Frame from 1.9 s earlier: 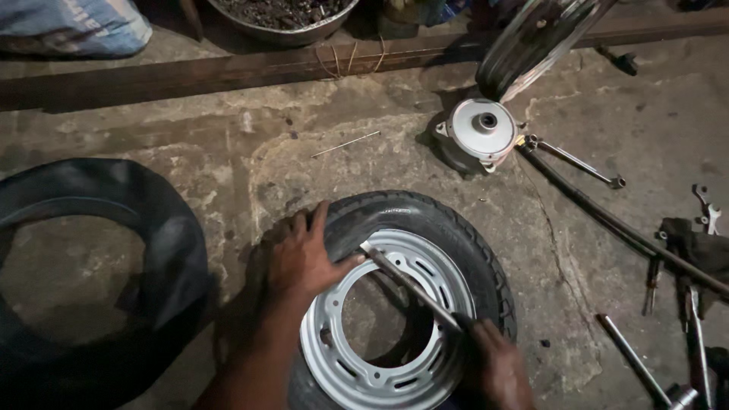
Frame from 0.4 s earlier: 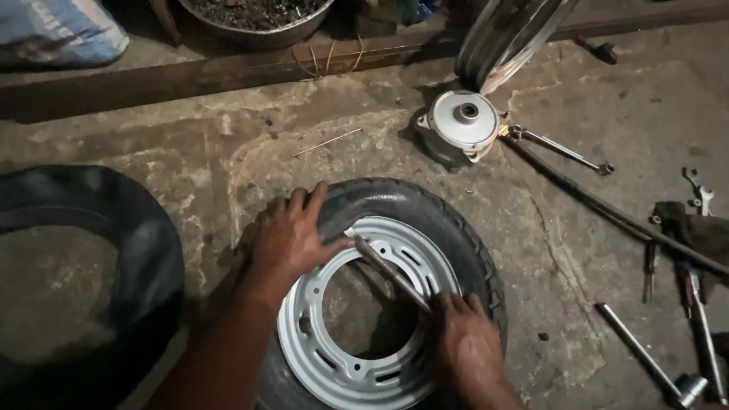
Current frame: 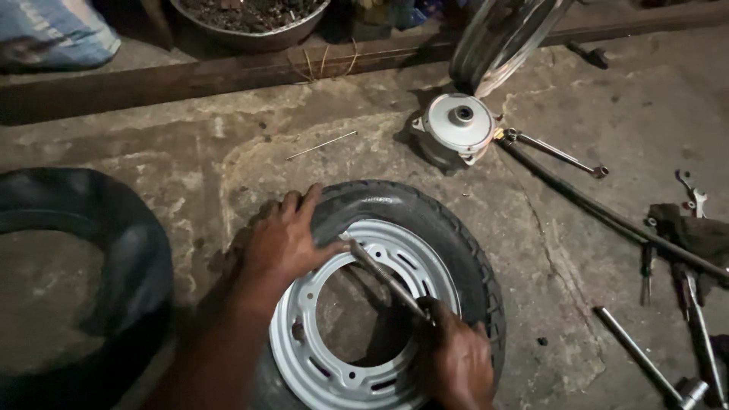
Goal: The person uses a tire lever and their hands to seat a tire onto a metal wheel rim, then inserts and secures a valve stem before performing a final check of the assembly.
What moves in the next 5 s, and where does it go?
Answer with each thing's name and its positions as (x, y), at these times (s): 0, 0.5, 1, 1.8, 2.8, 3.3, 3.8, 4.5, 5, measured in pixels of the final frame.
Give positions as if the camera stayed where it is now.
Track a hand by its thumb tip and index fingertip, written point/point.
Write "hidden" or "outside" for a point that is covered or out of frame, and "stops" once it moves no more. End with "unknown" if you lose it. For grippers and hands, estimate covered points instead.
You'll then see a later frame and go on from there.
steel tire lever: (415, 307) (411, 304) (408, 304) (405, 300) (340, 227) (350, 270) (373, 279) (366, 235) (342, 148)
left hand: (347, 249)/(315, 181) (353, 251)/(315, 179) (352, 254)/(314, 182) (347, 251)/(312, 182) (336, 246)/(307, 183) (317, 237)/(300, 182) (328, 239)/(301, 173) (335, 229)/(305, 180) (328, 225)/(309, 182)
right hand: (421, 322)/(426, 301) (418, 321)/(423, 298) (395, 297)/(400, 290) (405, 309)/(403, 281) (337, 191)/(348, 215) (378, 278)/(375, 280) (411, 315)/(406, 316) (397, 191)/(401, 159) (295, 15)/(302, 1)

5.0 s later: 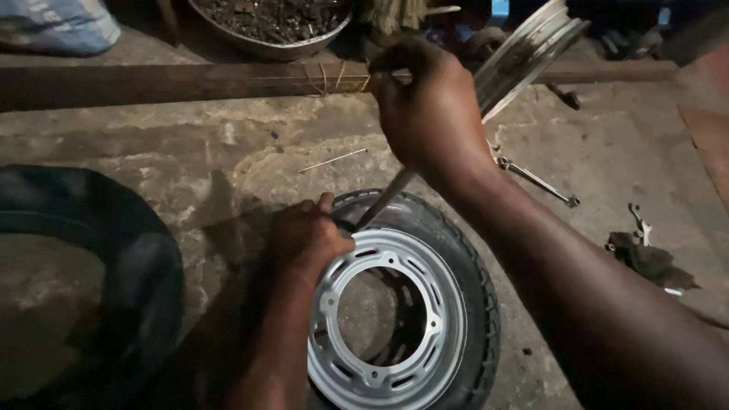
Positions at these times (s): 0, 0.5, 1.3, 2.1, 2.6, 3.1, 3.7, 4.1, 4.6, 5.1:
steel tire lever: (399, 183) (375, 149) (289, 152) (271, 245) (470, 208) (435, 296) (406, 284) (403, 294) (410, 287) (401, 288)
left hand: (345, 241)/(329, 200) (345, 243)/(325, 204) (354, 237)/(327, 196) (348, 240)/(328, 203) (391, 252)/(384, 241) (351, 271)/(308, 198) (348, 267)/(310, 198) (335, 269)/(304, 200) (339, 261)/(317, 202) (333, 279)/(346, 271)
right hand: (378, 72)/(381, 60) (338, 44)/(340, 39) (190, 51)/(208, 32) (152, 237)/(170, 245) (493, 176)/(489, 169) (477, 326)/(473, 309) (451, 305)/(437, 276) (434, 303)/(427, 286) (420, 302)/(420, 293) (421, 299)/(418, 283)

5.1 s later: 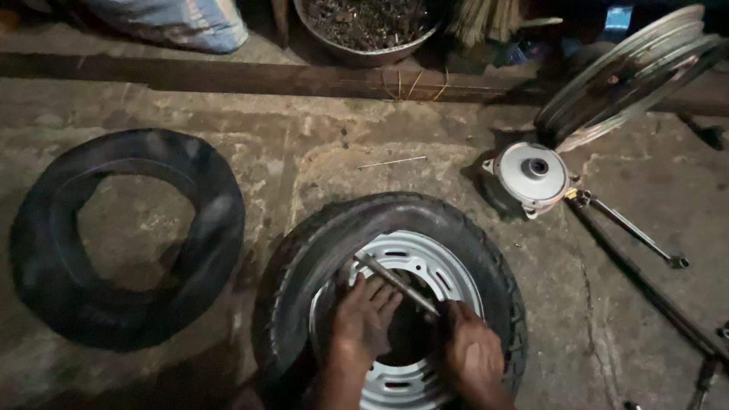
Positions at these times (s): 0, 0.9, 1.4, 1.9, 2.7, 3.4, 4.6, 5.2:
steel tire lever: (427, 305) (419, 313) (420, 315) (418, 312) (426, 299) (420, 310) (419, 324) (422, 333)
left hand: (361, 277)/(378, 274) (368, 297)/(349, 258) (379, 288)/(358, 254) (387, 286)/(351, 253) (375, 294)/(350, 270) (378, 294)/(360, 257) (376, 295)/(356, 251) (361, 270)/(334, 200)
right hand: (445, 322)/(447, 306) (427, 326)/(437, 313) (418, 317)/(422, 314) (409, 314)/(414, 318) (430, 305)/(431, 295) (414, 313)/(421, 301) (432, 349)/(432, 327) (449, 367)/(442, 344)

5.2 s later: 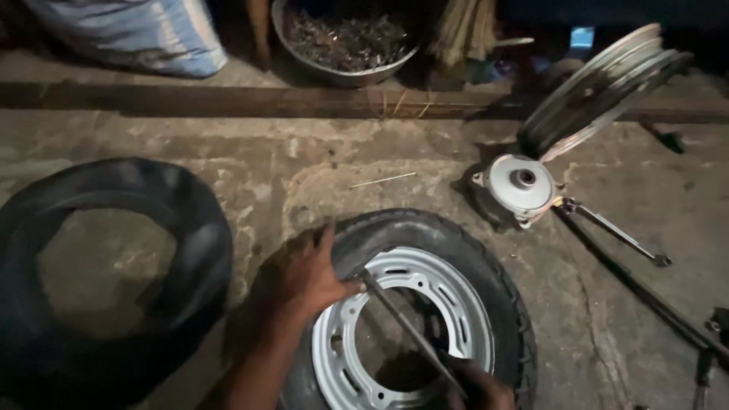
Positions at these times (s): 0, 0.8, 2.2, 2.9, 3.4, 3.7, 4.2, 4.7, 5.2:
steel tire lever: (424, 345) (423, 334) (423, 339) (418, 306) (419, 335) (391, 362) (419, 352) (431, 356) (421, 356)
left hand: (359, 285)/(326, 215) (356, 277)/(335, 221) (384, 312)/(366, 266) (373, 301)/(365, 263) (357, 276)/(332, 217) (358, 279)/(356, 217) (374, 280)/(352, 218) (374, 286)/(345, 222) (377, 272)/(343, 217)
right hand: (454, 377)/(445, 355) (447, 377)/(434, 333) (459, 388)/(438, 335) (457, 356)/(453, 344) (439, 375)/(439, 357) outside/(399, 368) (441, 393)/(439, 373) (461, 404)/(453, 386) (452, 402)/(450, 401)

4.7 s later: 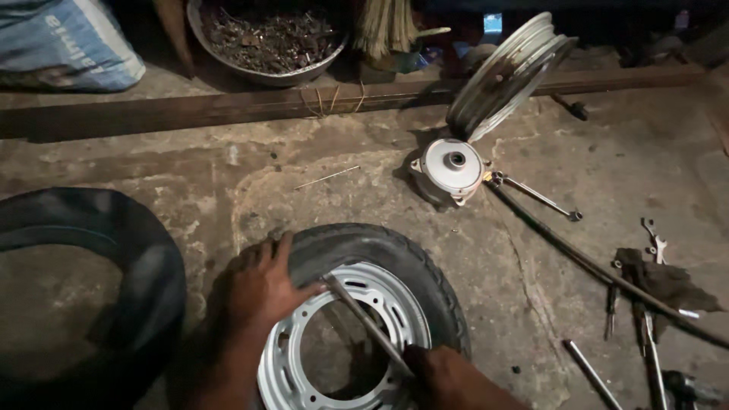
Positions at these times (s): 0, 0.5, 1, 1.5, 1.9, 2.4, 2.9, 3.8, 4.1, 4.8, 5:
steel tire lever: (387, 345) (381, 346) (398, 316) (349, 370) (409, 306) (559, 308) (536, 284) (501, 310) (537, 342) (508, 345) (528, 344)
left hand: (322, 291)/(285, 232) (323, 276)/(283, 228) (318, 265)/(283, 228) (318, 264)/(286, 231) (320, 263)/(284, 230) (319, 261)/(285, 228) (326, 258)/(288, 225) (419, 256)/(419, 216) (418, 260)/(419, 218) (416, 282)/(414, 238) (417, 278)/(416, 235)
right hand: (419, 384)/(411, 368) (413, 383)/(411, 382) (434, 350)/(437, 336) (368, 409)/(366, 393) (451, 326)/(459, 338) (588, 325)/(563, 303) (564, 296)/(526, 283) (545, 350)/(533, 336) (567, 360)/(579, 367) (542, 360)/(544, 361) (557, 377)/(573, 390)

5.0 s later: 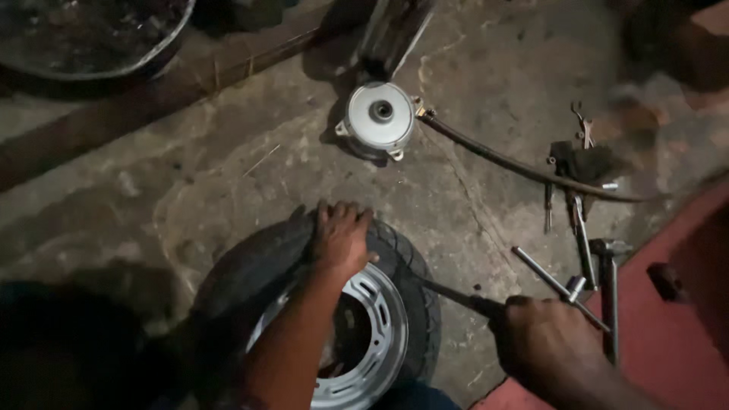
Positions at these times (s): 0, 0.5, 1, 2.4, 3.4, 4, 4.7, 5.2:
steel tire lever: (484, 306) (430, 328) (350, 323) (203, 396) (128, 264) (105, 301) (87, 331) (96, 353)
left hand: (376, 256)/(367, 210) (259, 292)/(210, 243) (232, 312)/(201, 262) (245, 306)/(206, 257) (248, 306)/(199, 251) (211, 279)/(176, 270) (149, 304)/(133, 306) (172, 295)/(178, 324)
right hand: (510, 336)/(522, 338) (455, 354)/(447, 330) (372, 339)/(369, 321) (156, 345)/(191, 351) outside/(3, 214) outside outside outside

